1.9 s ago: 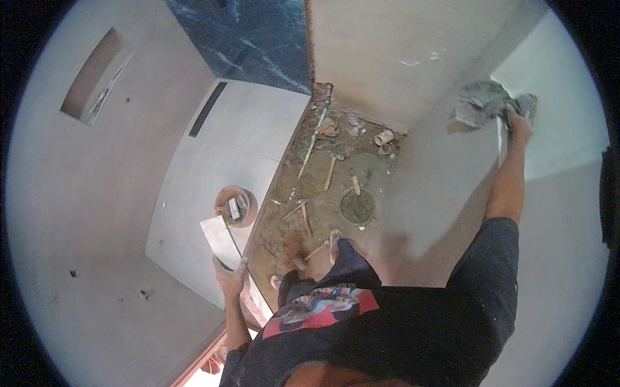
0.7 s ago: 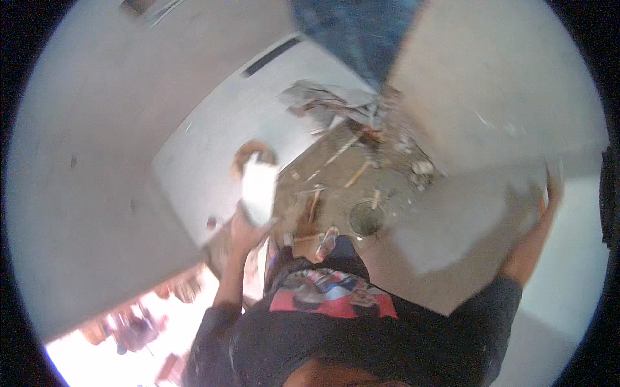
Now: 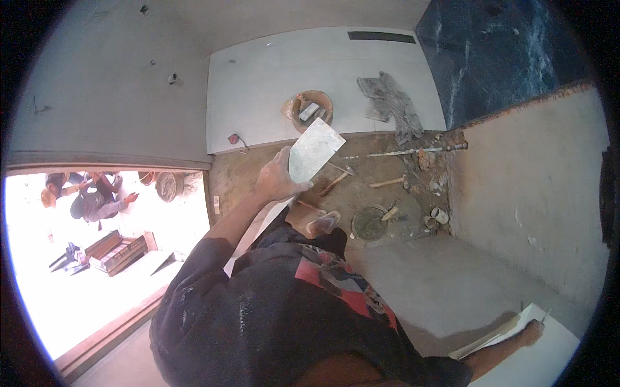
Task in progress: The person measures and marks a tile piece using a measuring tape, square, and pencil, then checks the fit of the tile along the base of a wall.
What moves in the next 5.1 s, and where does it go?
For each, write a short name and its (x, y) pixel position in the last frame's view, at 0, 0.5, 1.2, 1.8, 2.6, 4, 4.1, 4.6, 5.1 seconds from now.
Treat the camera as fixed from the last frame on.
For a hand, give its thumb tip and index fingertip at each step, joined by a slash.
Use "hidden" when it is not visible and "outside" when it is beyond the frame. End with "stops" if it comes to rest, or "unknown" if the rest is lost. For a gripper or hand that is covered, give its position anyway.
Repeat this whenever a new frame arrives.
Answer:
long white tile strip: (304, 166) (229, 214) (194, 188) (216, 188) stops
steel try square with orange handle: hidden (544, 232) (196, 150) (214, 178) stops
black marker pen with cream cap: (544, 317) (492, 291) (229, 156) (233, 177) (232, 177) (230, 177) (230, 177) (233, 165) (227, 173)
left hand: (310, 185)/(292, 150) (247, 187)/(232, 162) (199, 194)/(184, 184) (222, 191)/(207, 189) (225, 189)/(208, 184) (230, 190)/(216, 180) stops
right hand: (539, 324)/(538, 330) (566, 264)/(563, 266) (221, 174)/(225, 165) (230, 189)/(231, 185) (228, 183)/(233, 185) (227, 182)/(230, 185) (227, 182)/(230, 185) (230, 170)/(231, 172) (226, 179)/(228, 181)

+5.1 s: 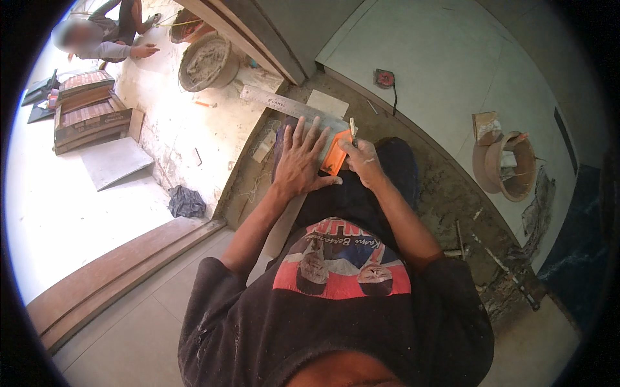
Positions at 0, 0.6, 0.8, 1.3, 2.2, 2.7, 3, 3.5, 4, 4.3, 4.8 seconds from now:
black marker pen with cream cap: (353, 133) (356, 129) (355, 129) (354, 130) (354, 129) (357, 131) (396, 100) (335, 86) (360, 119) stops
right hand: (342, 143)/(341, 148) (343, 137)/(342, 143) (343, 137)/(342, 143) (341, 138)/(340, 145) (342, 139)/(341, 146) (344, 140)/(343, 147) (387, 89)/(374, 95) (322, 81)/(318, 87) (350, 124)/(355, 133) (348, 127)/(352, 136) (349, 129)/(353, 138)

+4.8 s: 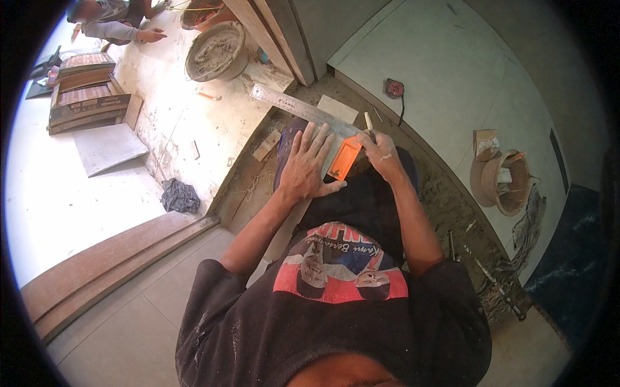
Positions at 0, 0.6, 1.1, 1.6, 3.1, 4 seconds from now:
long white tile strip: (329, 155) (329, 156) hidden hidden (326, 153) (309, 140)
steel try square with orange handle: (330, 121) (329, 121) hidden hidden (327, 119) (424, 138)
black marker pen with cream cap: (370, 128) (398, 104) (347, 93) (340, 95) (385, 128) (457, 163)
right hand: (360, 135)/(363, 145) (388, 95)/(374, 101) (336, 86)/(332, 91) (327, 89)/(325, 95) (374, 130)/(372, 139) (448, 161)/(443, 166)

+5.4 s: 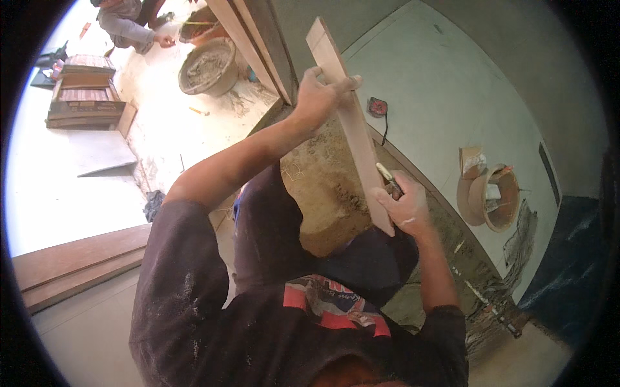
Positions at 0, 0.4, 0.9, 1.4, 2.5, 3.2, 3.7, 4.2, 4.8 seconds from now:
long white tile strip: (356, 134) (359, 135) (365, 132) (367, 129) (354, 155) (342, 162) stops
black marker pen with cream cap: (390, 180) (382, 162) (392, 152) (394, 148) (399, 176) (373, 168) (363, 161) stops
red and black tape measure: (378, 107) (378, 107) (378, 107) (378, 107) (378, 107) (378, 107) (381, 109) (344, 129) (404, 126)
left hand: (358, 79)/(333, 74) (354, 116)/(344, 117) (359, 116)/(345, 116) (362, 112)/(345, 114) (322, 127)/(316, 118) (305, 132)/(302, 129) (309, 128)/(307, 124) (342, 129)/(344, 124) (317, 101)/(320, 102)
right hand: (382, 187)/(387, 179) (385, 166)/(390, 163) (393, 155)/(401, 152) (393, 151)/(402, 149) (392, 183)/(399, 186) (375, 175)/(379, 171) (379, 114)/(392, 99) (339, 140)/(347, 128) (408, 133)/(418, 129)

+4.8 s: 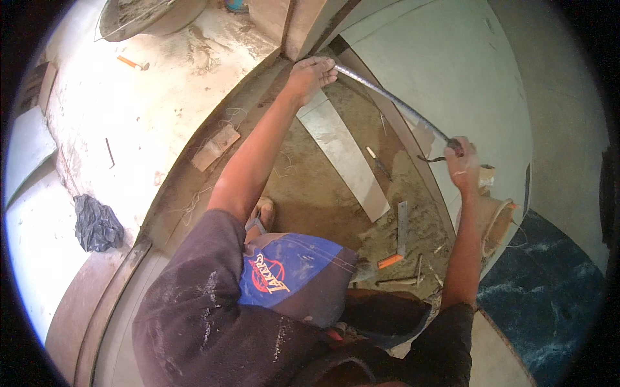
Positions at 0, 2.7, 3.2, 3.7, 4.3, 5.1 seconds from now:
red and black tape measure: (454, 147) outside outside (482, 28) (346, 209) (233, 186)
left hand: (330, 62)/(332, 63) (341, 55)/(340, 58) (336, 53)/(335, 51) (338, 58)/(338, 55) (331, 170)/(336, 170) (240, 164)/(241, 171)

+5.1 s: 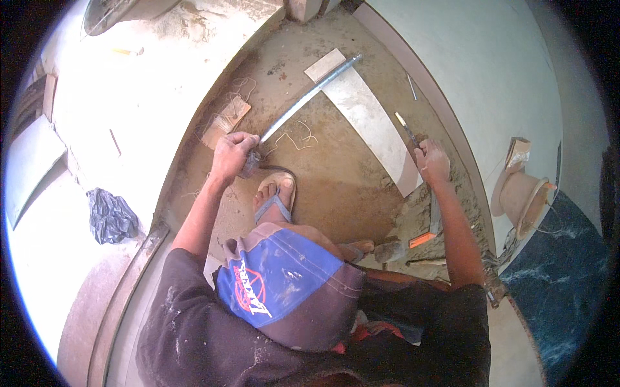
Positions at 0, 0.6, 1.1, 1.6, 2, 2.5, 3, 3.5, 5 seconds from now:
steel try square with orange handle: (434, 218) (434, 218) (434, 218) (434, 218) (434, 218) (434, 218) (434, 218) (434, 218) (443, 208)
black marker pen with cream cap: (409, 132) (414, 97) (368, 47) (339, 45) (340, 46) (336, 45) (333, 45) (346, 45) (439, 234)
red and black tape measure: (249, 163) (233, 162) (236, 163) (236, 163) (236, 162) (235, 162) (234, 163) (236, 163) (249, 154)
left hand: (255, 138)/(257, 145) (239, 139)/(241, 145) (242, 141)/(244, 147) (243, 143)/(244, 149) (242, 141)/(245, 147) (242, 141)/(245, 147) (243, 142)/(245, 148) (244, 143)/(245, 150) (335, 131)/(327, 123)
right hand: (417, 150)/(424, 146) (401, 116)/(400, 115) (343, 65)/(342, 62) (319, 64)/(320, 60) (322, 65)/(322, 62) (321, 67)/(321, 63) (320, 68)/(321, 63) (330, 67)/(332, 63) (440, 218)/(445, 213)

